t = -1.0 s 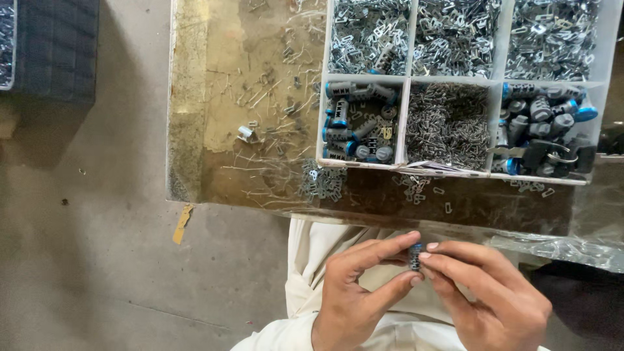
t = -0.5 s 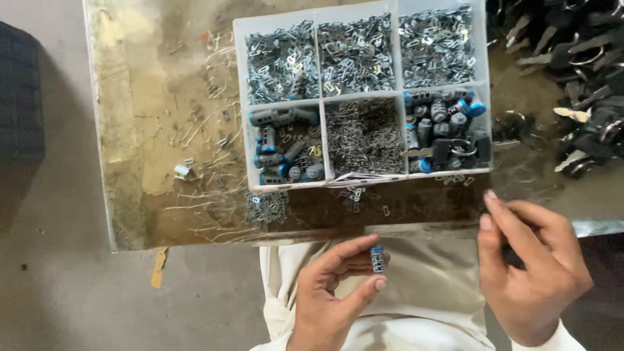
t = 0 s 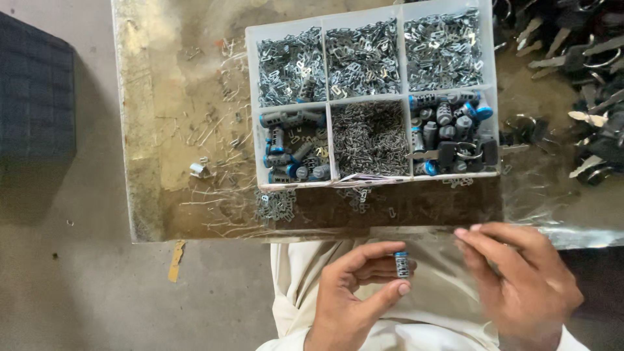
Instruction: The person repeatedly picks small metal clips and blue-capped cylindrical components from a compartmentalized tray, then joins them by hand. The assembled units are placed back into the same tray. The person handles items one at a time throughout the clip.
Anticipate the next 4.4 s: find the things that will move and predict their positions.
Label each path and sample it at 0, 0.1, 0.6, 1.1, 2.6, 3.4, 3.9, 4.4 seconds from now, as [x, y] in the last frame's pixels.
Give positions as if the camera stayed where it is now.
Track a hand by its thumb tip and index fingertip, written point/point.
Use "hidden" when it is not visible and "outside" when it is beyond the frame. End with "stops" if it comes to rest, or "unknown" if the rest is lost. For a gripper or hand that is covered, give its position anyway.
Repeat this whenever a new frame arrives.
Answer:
grey lock cylinder with blue cap: [402, 264] [403, 265] [389, 261] [381, 265] [340, 255] [362, 266] [370, 265] [371, 262]
black-headed keys on a ring: [458, 153] [458, 153] [458, 153] [458, 153] [458, 153] [458, 153] [458, 153] [416, 256]
left hand: [407, 288]/[400, 247] [407, 288]/[401, 247] [391, 284]/[387, 240] [380, 287]/[374, 243] [342, 277]/[334, 236] [361, 276]/[367, 254] [362, 270]/[368, 253] [359, 266]/[370, 252]
right hand: [449, 250]/[455, 235] [428, 266]/[432, 251] [407, 273]/[411, 258] [397, 276]/[397, 261] [358, 266]/[361, 254] [379, 279]/[380, 261] [456, 193]/[468, 167] [419, 264]/[417, 242]

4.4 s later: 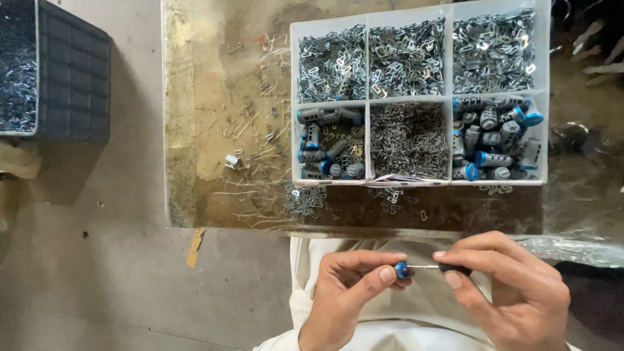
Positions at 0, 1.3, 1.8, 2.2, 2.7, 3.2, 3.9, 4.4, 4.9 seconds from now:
grey lock cylinder with blue cap: hidden [414, 210] [411, 226] [425, 118] [422, 134] [422, 141] [424, 146] [431, 141] [431, 145]
left hand: [390, 273]/[401, 259] [383, 220]/[388, 191] [415, 239]/[402, 197] [419, 139]/[431, 89] [408, 154]/[425, 110] [406, 159]/[428, 114] [403, 155]/[433, 116] [411, 154]/[430, 107] [411, 159]/[429, 109]
right hand: [453, 276]/[452, 254] [441, 239]/[442, 204] [433, 241]/[434, 217] [432, 159]/[435, 129] [443, 154]/[446, 133] [439, 158]/[447, 136] [437, 161]/[447, 142] [447, 168]/[453, 148] [459, 157]/[462, 153]

